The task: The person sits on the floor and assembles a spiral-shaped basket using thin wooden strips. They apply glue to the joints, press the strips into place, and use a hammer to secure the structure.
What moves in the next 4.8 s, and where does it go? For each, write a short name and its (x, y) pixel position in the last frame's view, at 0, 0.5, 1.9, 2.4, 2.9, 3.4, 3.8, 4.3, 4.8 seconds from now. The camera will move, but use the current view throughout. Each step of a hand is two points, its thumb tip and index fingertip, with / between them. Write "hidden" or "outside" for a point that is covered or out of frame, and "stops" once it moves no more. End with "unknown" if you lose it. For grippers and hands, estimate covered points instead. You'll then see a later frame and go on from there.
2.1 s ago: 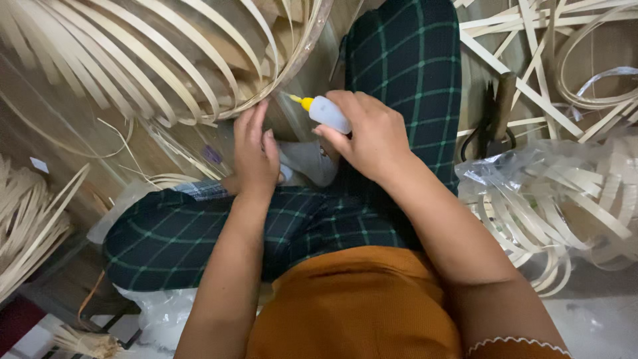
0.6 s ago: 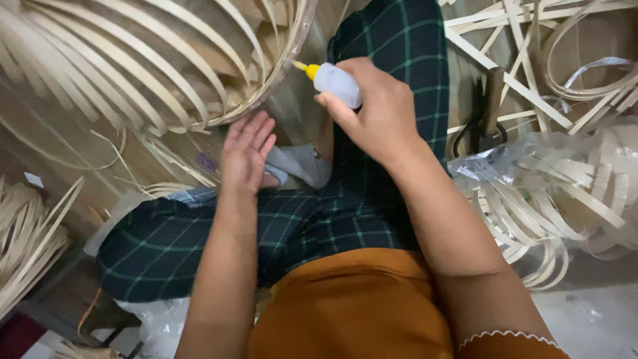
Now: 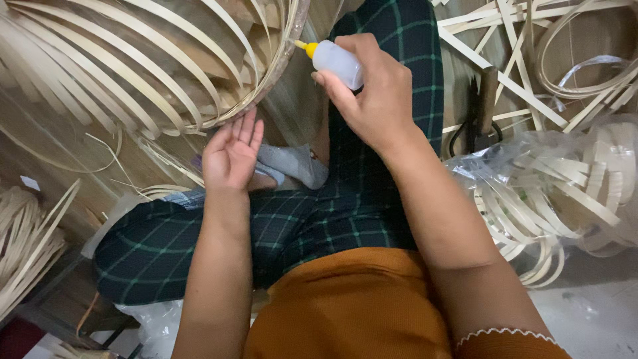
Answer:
spiral wooden strip basket: (150, 52) (137, 54) (131, 39) (128, 41) (129, 29) (124, 23) (119, 27) (116, 26) (113, 21)
glue bottle with yellow nozzle: (334, 63) (334, 61) outside outside outside outside outside outside outside
left hand: (228, 125)/(236, 107) (209, 136)/(211, 124) (280, 131)/(271, 93) (291, 103)/(278, 46) (293, 99)/(280, 39) (294, 104)/(280, 43) (291, 104)/(275, 45) (291, 103)/(275, 45) (290, 103)/(270, 41)
right hand: (316, 75)/(340, 43) (316, 71)/(341, 40) (330, 5)/outside outside outside outside outside outside outside

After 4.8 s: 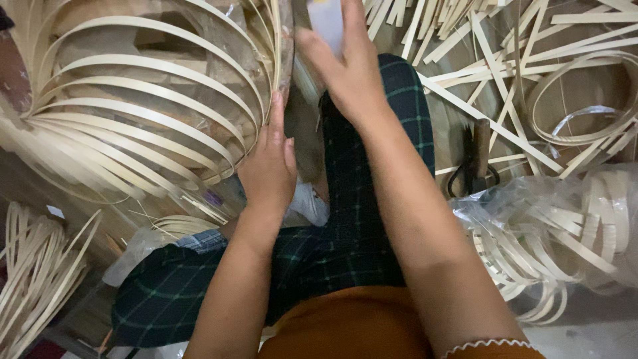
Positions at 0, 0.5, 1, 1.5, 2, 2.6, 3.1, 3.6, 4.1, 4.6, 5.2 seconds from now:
spiral wooden strip basket: (140, 92) (139, 86) (139, 88) (146, 93) (146, 93) (136, 83) (132, 81) (98, 76) (40, 52) (33, 58) (9, 55)
glue bottle with yellow nozzle: (325, 22) (343, 72) (337, 70) (339, 52) (339, 17) outside outside (284, 110) outside (300, 62) (310, 11)
left hand: (291, 142)/(272, 93) (291, 145)/(274, 98) (291, 146)/(273, 99) (302, 157)/(302, 119) (294, 187)/(292, 166) (262, 182)/(264, 170) (257, 183)/(261, 171) (160, 183)/(172, 163) (204, 169)/(211, 152) (218, 172)/(214, 155) (292, 141)/(269, 87)
right hand: (304, 37)/outside (326, 85)/(347, 51) (320, 78)/(343, 49) (324, 58)/(347, 33) (319, 20)/outside outside outside (281, 125)/(285, 92) (278, 5)/outside (281, 78)/(297, 45) (273, 19)/outside

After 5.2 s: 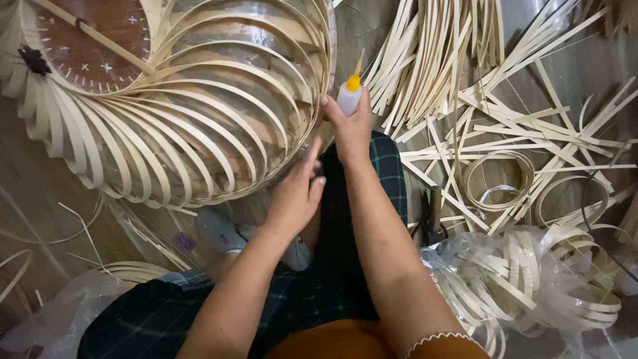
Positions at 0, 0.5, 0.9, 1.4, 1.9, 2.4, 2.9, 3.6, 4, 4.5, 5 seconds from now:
spiral wooden strip basket: (164, 85) (185, 78) (175, 89) (171, 101) (175, 100) (171, 107) (175, 132) (227, 131) (215, 139) (229, 141) (243, 134)
glue bottle with yellow nozzle: (348, 98) (342, 109) (341, 108) (330, 128) (323, 132) (330, 134) (335, 148) (310, 159) (304, 155) (436, 139) (430, 150)
left hand: (318, 180)/(311, 139) (310, 176)/(303, 135) (307, 176)/(302, 137) (290, 184)/(291, 149) (286, 194)/(277, 158) (278, 189)/(281, 158) (278, 192)/(276, 157) (274, 202)/(269, 173) (271, 201)/(272, 174) (276, 201)/(278, 171) (277, 198)/(273, 163)
right hand: (324, 98)/(341, 90) (316, 113)/(337, 100) (317, 113)/(336, 104) (305, 131)/(324, 122) (299, 139)/(320, 126) (305, 140)/(323, 126) (316, 154)/(325, 144) (289, 166)/(307, 153) (284, 161)/(306, 150) (420, 142)/(439, 131) (427, 164)/(453, 151)

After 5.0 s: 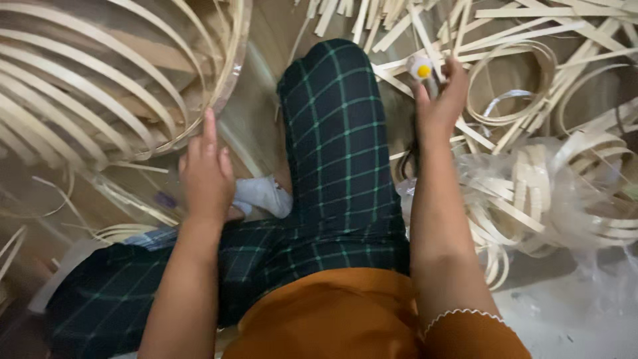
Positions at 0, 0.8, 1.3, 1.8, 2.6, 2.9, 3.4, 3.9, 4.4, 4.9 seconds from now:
spiral wooden strip basket: (110, 70) (106, 93) (103, 112) (107, 122) (94, 106) (96, 104) (87, 101) (88, 95) (58, 52) (73, 70)
glue bottle with yellow nozzle: (420, 68) (427, 56) stops
wooden-handled knife: hidden (511, 141) (290, 143) (266, 150) (284, 166) (250, 110) (283, 177) (272, 160) (463, 108) (424, 115)
left hand: (226, 153)/(205, 110) (220, 146)/(217, 107) (211, 145)/(217, 103) (217, 144)/(218, 106) (214, 143)/(213, 99) (217, 141)/(214, 100) (217, 144)/(209, 99) (211, 142)/(213, 100) (212, 145)/(215, 98) (215, 161)/(187, 122)
right hand: (417, 88)/(450, 64) (539, 162)/(543, 156) (256, 180)/(283, 144) (221, 193)/(242, 155) (266, 211)/(276, 192) (194, 149)/(203, 117) (279, 226)/(278, 213) (240, 197)/(239, 171) (380, 105)/(406, 94) (409, 121)/(424, 110)

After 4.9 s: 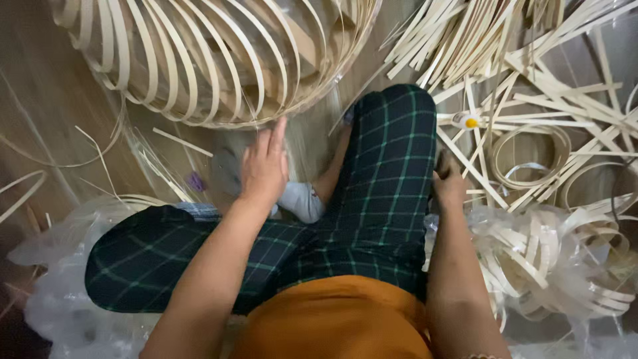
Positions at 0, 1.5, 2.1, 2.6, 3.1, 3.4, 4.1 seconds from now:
spiral wooden strip basket: (214, 48) (243, 58) (241, 47) (235, 26) (240, 30) (248, 33) outside
left hand: (283, 153)/(282, 113) (276, 145)/(283, 111) (279, 144)/(282, 109) (286, 146)/(285, 113) (268, 146)/(260, 113) (269, 143)/(265, 112) (280, 160)/(282, 123)
right hand: (432, 170)/(445, 164) (313, 105)/(316, 108) (322, 96)/(321, 100) (179, 336)/(162, 328) (284, 123)/(269, 105) (293, 123)/(277, 104) (306, 121)/(310, 118)

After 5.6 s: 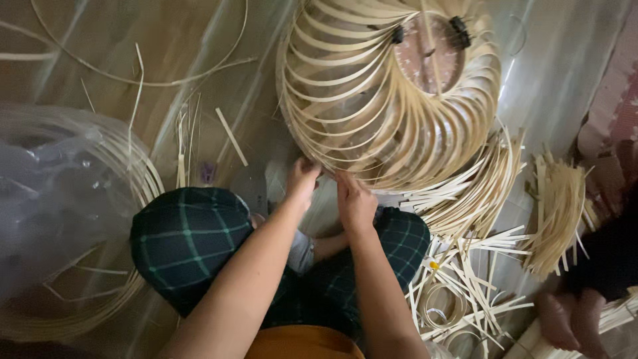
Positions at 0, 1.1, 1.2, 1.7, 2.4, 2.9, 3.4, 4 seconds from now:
spiral wooden strip basket: (389, 85) (388, 85) (387, 84) (383, 92) (392, 93) (333, 70) (347, 64) (340, 63)
glue bottle with yellow nozzle: (431, 263) (431, 263) (431, 263) (431, 263) (431, 263) (431, 263) (429, 250) (460, 216)
left hand: (319, 163)/(314, 156) (302, 141)/(303, 133) (301, 142)/(303, 135) (294, 135)/(295, 126) (296, 131)/(289, 121) (258, 112)/(265, 107) (271, 110)/(273, 106) (274, 107)/(277, 103)
right hand: (339, 179)/(340, 174) (317, 176)/(316, 155) (315, 179)/(314, 159) (309, 179)/(310, 155) (306, 178)/(314, 145) (420, 262)/(420, 260) (417, 243)/(426, 243) (444, 210)/(451, 207)

